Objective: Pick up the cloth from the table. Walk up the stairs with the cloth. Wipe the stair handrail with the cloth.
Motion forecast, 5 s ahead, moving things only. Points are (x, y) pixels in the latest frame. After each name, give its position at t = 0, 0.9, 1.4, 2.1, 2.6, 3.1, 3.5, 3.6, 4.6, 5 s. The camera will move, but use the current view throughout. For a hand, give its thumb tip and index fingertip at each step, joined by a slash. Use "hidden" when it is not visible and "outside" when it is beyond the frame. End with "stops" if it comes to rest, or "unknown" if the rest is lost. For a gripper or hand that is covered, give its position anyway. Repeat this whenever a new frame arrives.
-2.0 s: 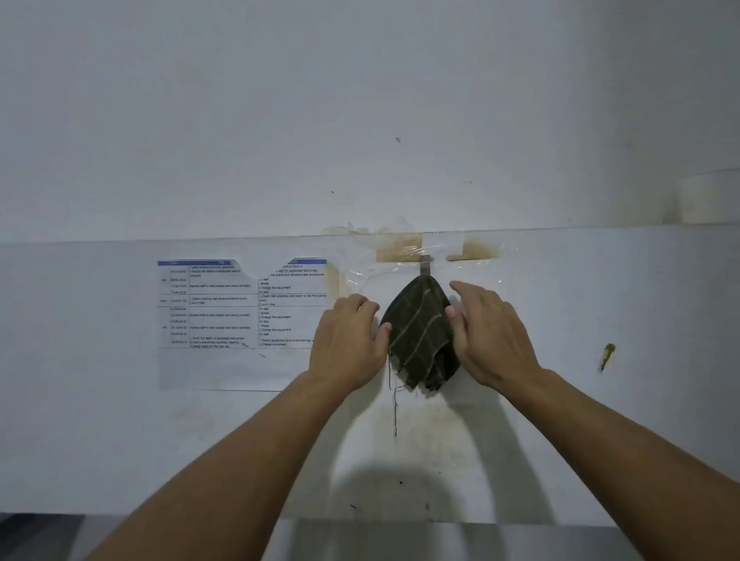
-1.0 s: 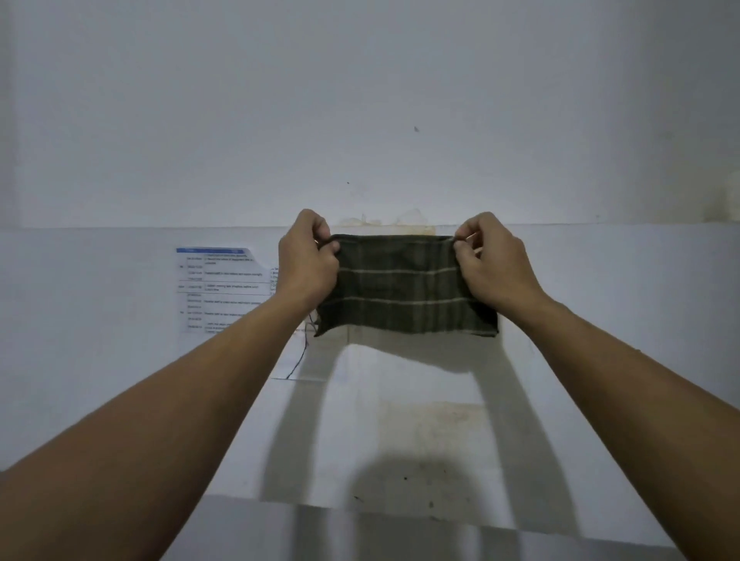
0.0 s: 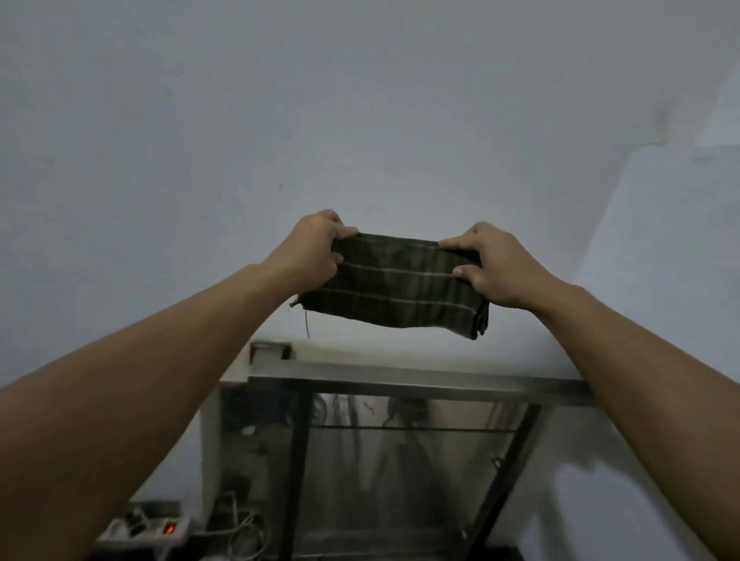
dark green plaid cloth: (395, 282) outside hidden hidden hidden hidden hidden hidden hidden hidden
right hand: (454, 269)/(438, 244) outside unknown

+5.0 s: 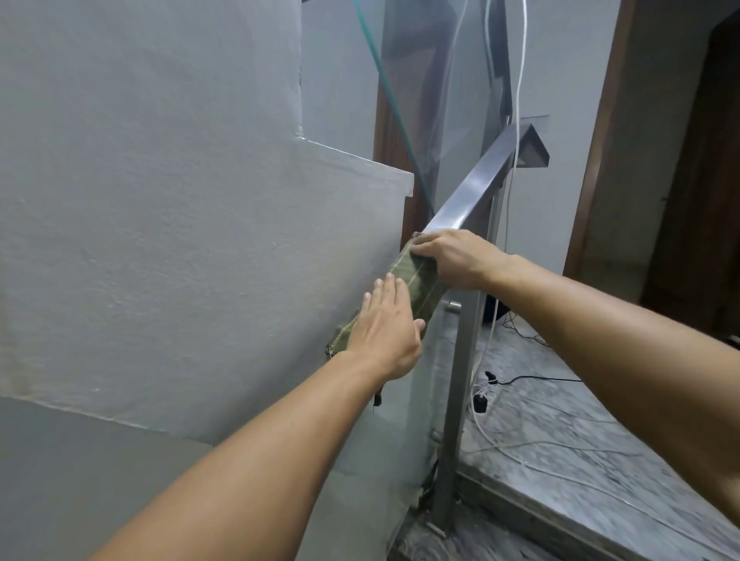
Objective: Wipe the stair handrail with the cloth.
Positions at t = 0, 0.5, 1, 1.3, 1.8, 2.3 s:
dark green plaid cloth: (405, 289) (393, 312) (329, 400) (275, 477) outside outside
left hand: (418, 317)/(397, 275) (391, 341)/(375, 291) (323, 445)/(302, 378) (266, 531)/(243, 448) outside outside
right hand: (439, 259)/(418, 251) (434, 283)/(398, 252) (373, 372)/(330, 328) (318, 442)/(274, 391) outside outside

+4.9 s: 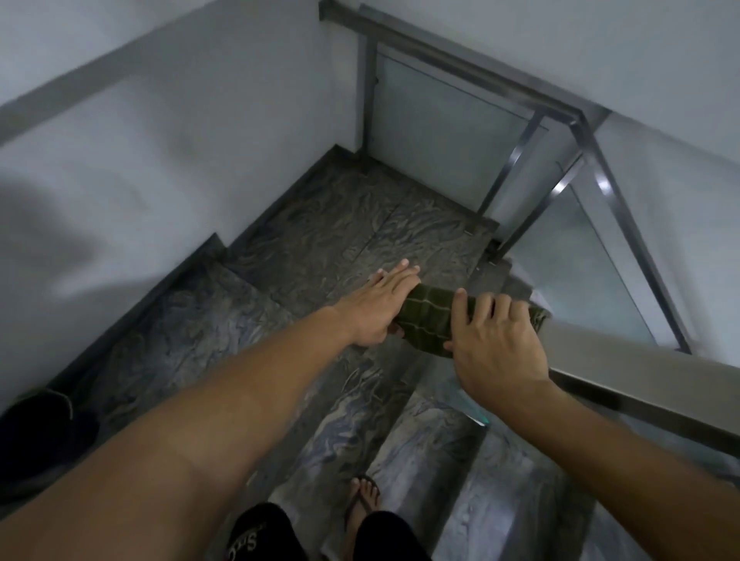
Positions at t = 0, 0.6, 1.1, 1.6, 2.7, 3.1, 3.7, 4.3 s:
dark green plaid cloth: (432, 318) (387, 302) (393, 302) (375, 294) (360, 304) (355, 311) (363, 302) (369, 297)
left hand: (396, 326)/(416, 273) (371, 319)/(386, 262) (353, 315)/(396, 282) (351, 301)/(391, 279) (373, 295)/(370, 291) (364, 294)/(364, 314) (371, 276)/(376, 292) (360, 278)/(387, 292)
right hand: (449, 338)/(471, 289) (390, 318)/(422, 287) (397, 328)/(428, 292) (371, 310)/(409, 290) (342, 313)/(356, 314) (334, 317)/(354, 325) (342, 306)/(361, 321) (345, 304)/(357, 324)

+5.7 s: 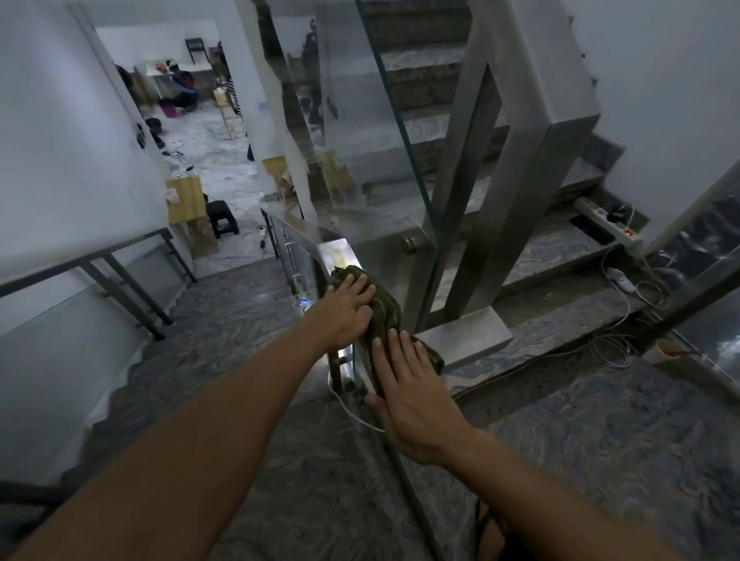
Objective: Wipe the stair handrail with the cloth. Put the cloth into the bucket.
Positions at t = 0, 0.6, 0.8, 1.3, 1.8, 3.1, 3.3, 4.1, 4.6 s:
dark green plaid cloth: (382, 316) (365, 291) (359, 280) (348, 280) (366, 323) (510, 345) (553, 344) outside outside
left hand: (366, 303)/(372, 282) (360, 277)/(366, 261) (351, 264)/(359, 245) (332, 257)/(330, 235) (352, 306)/(348, 281) (483, 348)/(490, 324) (522, 341)/(521, 332) outside outside
right hand: (365, 386)/(378, 336) (336, 356)/(359, 307) (327, 340)/(352, 292) (330, 333)/(342, 288) (368, 391)/(365, 351) (557, 354)/(541, 341) (597, 365)/(582, 348) outside outside

